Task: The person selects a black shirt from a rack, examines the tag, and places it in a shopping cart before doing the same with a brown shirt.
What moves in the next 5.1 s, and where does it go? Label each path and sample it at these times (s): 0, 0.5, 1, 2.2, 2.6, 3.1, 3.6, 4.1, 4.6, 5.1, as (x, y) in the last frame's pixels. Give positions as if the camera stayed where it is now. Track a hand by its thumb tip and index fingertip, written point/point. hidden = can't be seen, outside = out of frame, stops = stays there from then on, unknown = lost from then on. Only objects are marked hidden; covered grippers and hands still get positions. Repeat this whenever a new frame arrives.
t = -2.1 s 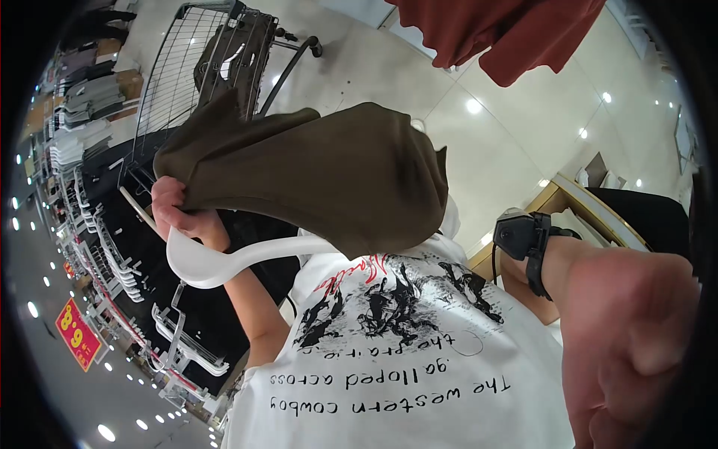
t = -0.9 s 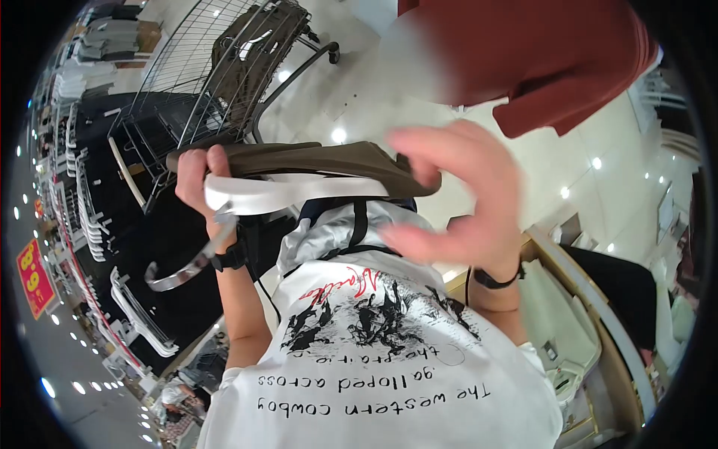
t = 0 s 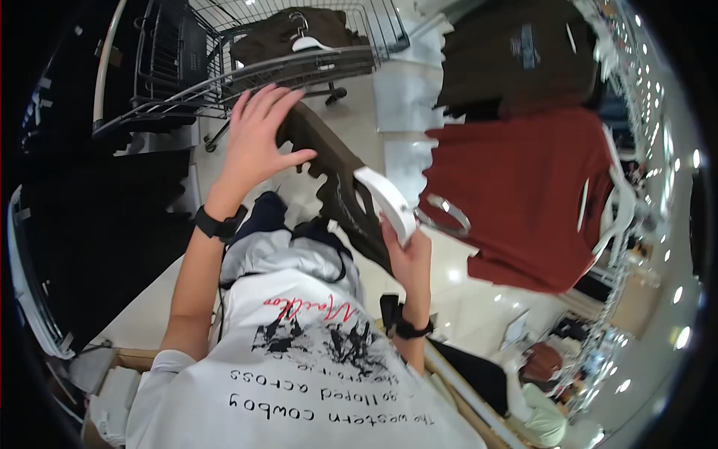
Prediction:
brown printed T-shirt on white hanger: (342, 191) (382, 181) (428, 141) (387, 299) (402, 284) (351, 323) (445, 170) (468, 146) (505, 88) (515, 84)
metal wire shopping cart: (247, 62) (247, 62) (247, 62) (247, 62) (247, 62) (247, 62) (247, 62) (243, 44) (262, 41) (269, 38)
left hand: (305, 150)/(298, 94) (280, 160)/(284, 130) (248, 191)/(250, 182) (250, 216)/(252, 215) (228, 223)/(226, 219) (218, 230)/(219, 229) (229, 170)/(230, 159) (302, 55)/(293, 38) (320, 57)/(307, 54) (324, 51)/(313, 48)
right hand: (386, 226)/(387, 215) (390, 223)/(394, 211) (468, 206)/(490, 201) (522, 328)/(521, 320) (520, 347)/(521, 342) (483, 442)/(473, 440) (588, 277)/(605, 253) (589, 151)/(591, 146) (588, 62)/(587, 62) (587, 51)/(589, 53)

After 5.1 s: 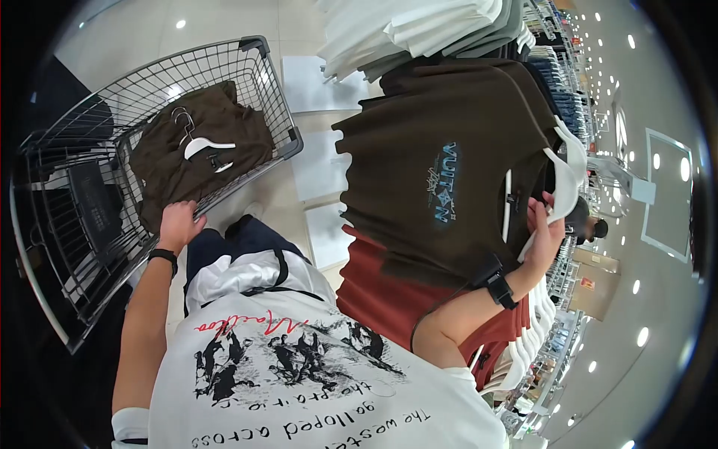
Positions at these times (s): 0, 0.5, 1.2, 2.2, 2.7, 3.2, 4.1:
brown printed T-shirt on white hanger: (440, 174) (443, 168) (414, 176) stops
metal wire shopping cart: (151, 180) (150, 180) (153, 186) (141, 198) (141, 191) stops
left hand: (202, 218)/(191, 215) (204, 218)/(193, 213) (201, 222)/(192, 213) (202, 213)/(199, 190) (203, 208)/(202, 189) (203, 209)/(201, 191) (174, 229)/(165, 236)
right hand: (541, 202)/(545, 193) (560, 186)/(560, 180) (234, 168)/(239, 165) (217, 175)/(224, 173) (217, 171)/(223, 168) (214, 167)/(221, 169) (217, 180)/(225, 177)

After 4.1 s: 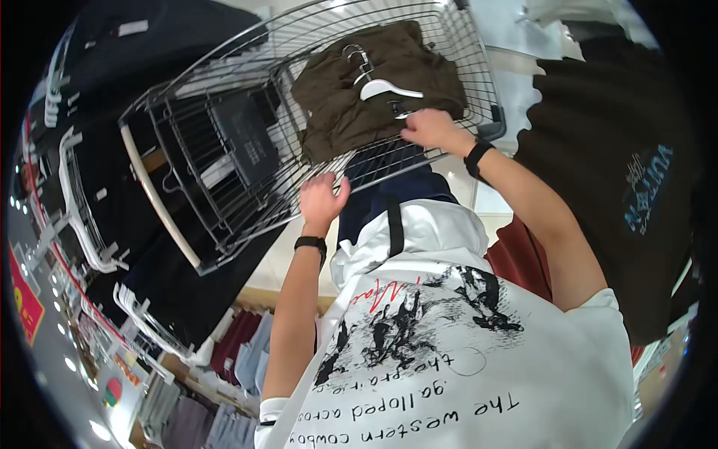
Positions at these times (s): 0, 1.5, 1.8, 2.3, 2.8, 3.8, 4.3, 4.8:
brown printed T-shirt on white hanger: (376, 90) (359, 116) (309, 136) (483, 346) (463, 380) (408, 312) (379, 307) (348, 310)
metal wire shopping cart: (309, 123) (304, 162) (277, 170) (242, 191) (257, 186) (254, 240) stops
left hand: (345, 180)/(333, 184) (342, 187)/(332, 187) (340, 185)/(331, 185) (344, 183)/(340, 183) (340, 177)/(336, 178) (351, 322)/(353, 314) (321, 319)/(327, 310) (304, 311)/(307, 303)
right hand: (406, 134)/(415, 131) (395, 126)/(405, 122) (352, 108)/(379, 100) unknown

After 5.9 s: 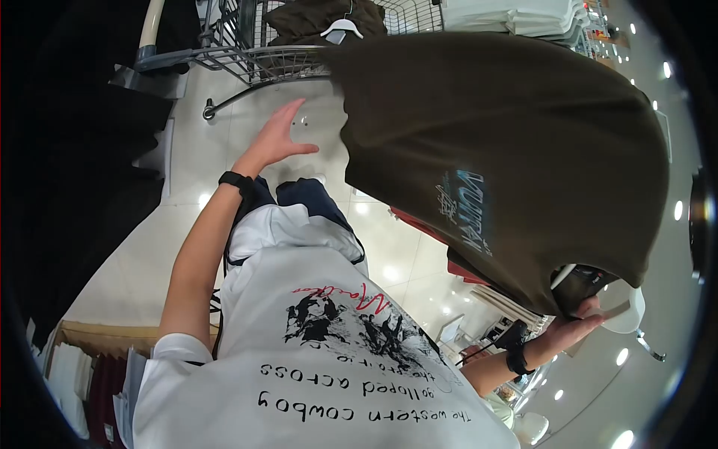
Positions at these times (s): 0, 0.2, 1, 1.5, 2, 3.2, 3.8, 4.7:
brown printed T-shirt on white hanger: (499, 163) (509, 175) (491, 200) (464, 243) (429, 152) (359, 132) (410, 123) (407, 120)
left hand: (314, 147)/(305, 100) (328, 147)/(314, 85) (311, 123)/(304, 94) (408, 234)/(459, 170) (435, 251)/(467, 246) (376, 180)/(377, 163) (425, 185)/(419, 170) (448, 188)/(451, 178)
right hand: (602, 321)/(589, 301) (609, 330)/(599, 309) (583, 306)/(567, 305) (534, 297)/(535, 306) (514, 251)/(520, 240) (433, 216)/(440, 209) (470, 198)/(477, 192) (456, 187)/(468, 190)

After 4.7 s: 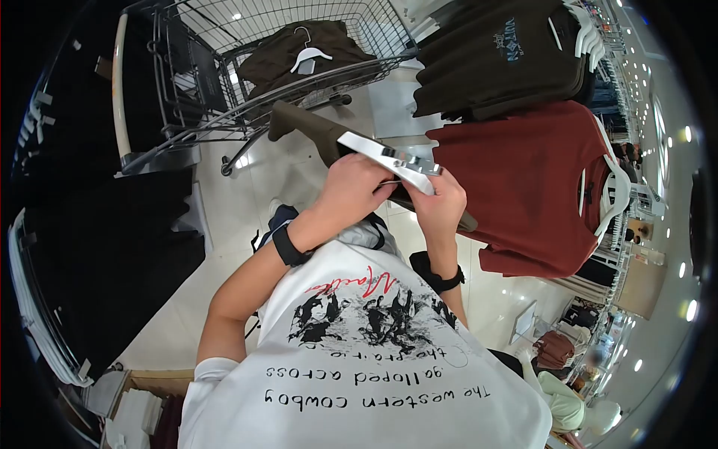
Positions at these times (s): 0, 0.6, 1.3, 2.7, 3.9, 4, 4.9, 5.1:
brown printed T-shirt on white hanger: (325, 137) (303, 181) (406, 279) (417, 290) (349, 169) (361, 170) (432, 66) (477, 72)
left hand: (392, 186)/(393, 175) (361, 195)/(366, 184) (406, 281)/(406, 301) (404, 279)/(426, 293) (366, 196)/(374, 208) (359, 207)/(366, 206) (436, 108)/(456, 106) (456, 108)/(475, 106)
right hand: (405, 181)/(420, 180) (384, 229)/(399, 225) (444, 298)/(451, 295) (432, 320)/(435, 310) (404, 229)/(414, 228) (426, 220)/(431, 222) (483, 107)/(488, 109) (513, 104)/(512, 112)

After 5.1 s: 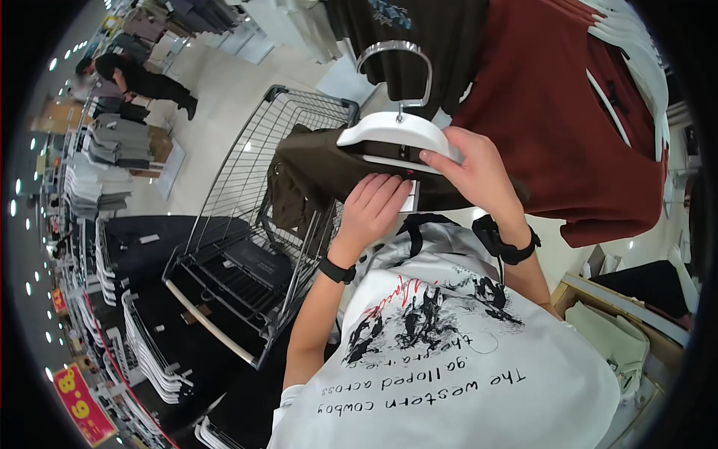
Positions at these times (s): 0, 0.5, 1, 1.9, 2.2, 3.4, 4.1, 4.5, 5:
brown printed T-shirt on white hanger: (365, 166) (385, 121) (417, 146) (420, 109) (409, 54) (395, 20) stops
metal wire shopping cart: (258, 224) (258, 224) (258, 224) (258, 224) (258, 224) (258, 224) (258, 224) (280, 232) (299, 232)
left hand: (395, 201)/(405, 183) (431, 149)/(447, 131) (454, 153)/(447, 151) (431, 92)/(409, 65) (387, 8)/outside (336, 150)/(321, 133) (313, 242)/(301, 233) (292, 241)/(292, 236) (300, 216)/(301, 217)
right hand: (424, 155)/(440, 149) (475, 113)/(477, 112) (486, 125)/(491, 126) (473, 76)/(482, 81) outside (440, 33)/(443, 20) (350, 137)/(352, 134) (307, 174)/(323, 171) (315, 166)/(325, 172)

